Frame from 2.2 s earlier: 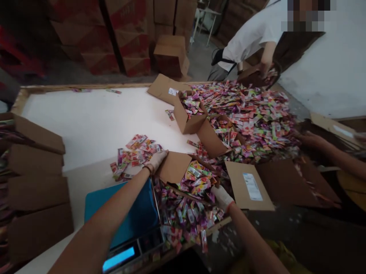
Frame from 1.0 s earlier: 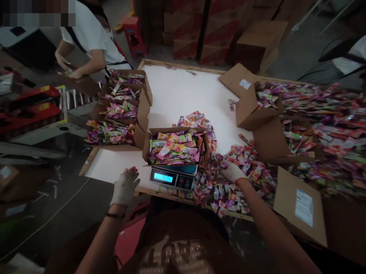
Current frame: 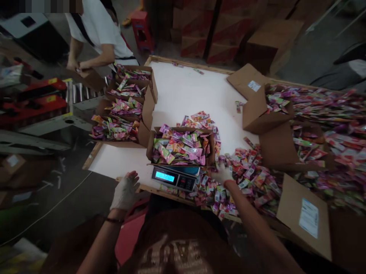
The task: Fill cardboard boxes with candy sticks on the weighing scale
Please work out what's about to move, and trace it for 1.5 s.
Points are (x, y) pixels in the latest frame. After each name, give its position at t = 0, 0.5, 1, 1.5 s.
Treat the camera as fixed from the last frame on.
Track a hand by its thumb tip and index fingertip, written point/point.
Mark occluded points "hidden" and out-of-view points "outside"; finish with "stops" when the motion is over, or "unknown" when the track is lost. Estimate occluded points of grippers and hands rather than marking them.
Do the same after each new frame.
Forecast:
few green and pink candy sticks: hidden (231, 136) (176, 144) hidden
left hand: (130, 174)/(133, 173) (136, 169)/(139, 168) (130, 175)/(133, 174) (134, 172)/(137, 171)
right hand: (212, 171)/(214, 163) (239, 153)/(231, 151) (183, 155)/(179, 158) (215, 195)/(216, 188)

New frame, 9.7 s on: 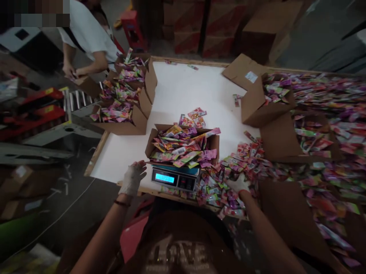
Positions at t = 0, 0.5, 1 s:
small bunch of candy sticks: hidden (245, 152) (243, 129)
left hand: (136, 163)/(144, 163) (137, 175)/(141, 173) (134, 175)/(137, 173)
right hand: (224, 175)/(233, 171) (246, 159)/(249, 161) (237, 144)/(236, 137)

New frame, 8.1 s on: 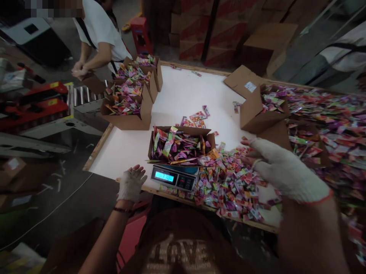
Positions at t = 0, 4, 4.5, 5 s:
right hand: (241, 153)/(231, 147) (202, 158)/(201, 155) (219, 183)/(217, 179) (240, 168)/(239, 157)

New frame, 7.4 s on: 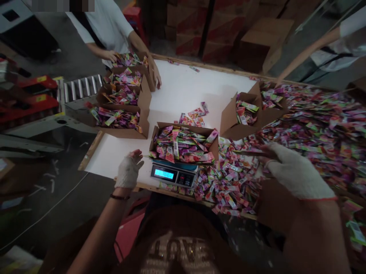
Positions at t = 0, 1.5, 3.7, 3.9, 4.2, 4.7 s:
open cardboard box of candy sticks: (184, 144) (182, 149) (123, 109) stops
open cardboard box of candy sticks: (242, 115) (242, 115) hidden hidden (181, 143) (181, 143)
left hand: (134, 152)/(137, 151) (156, 149)/(154, 154) unknown

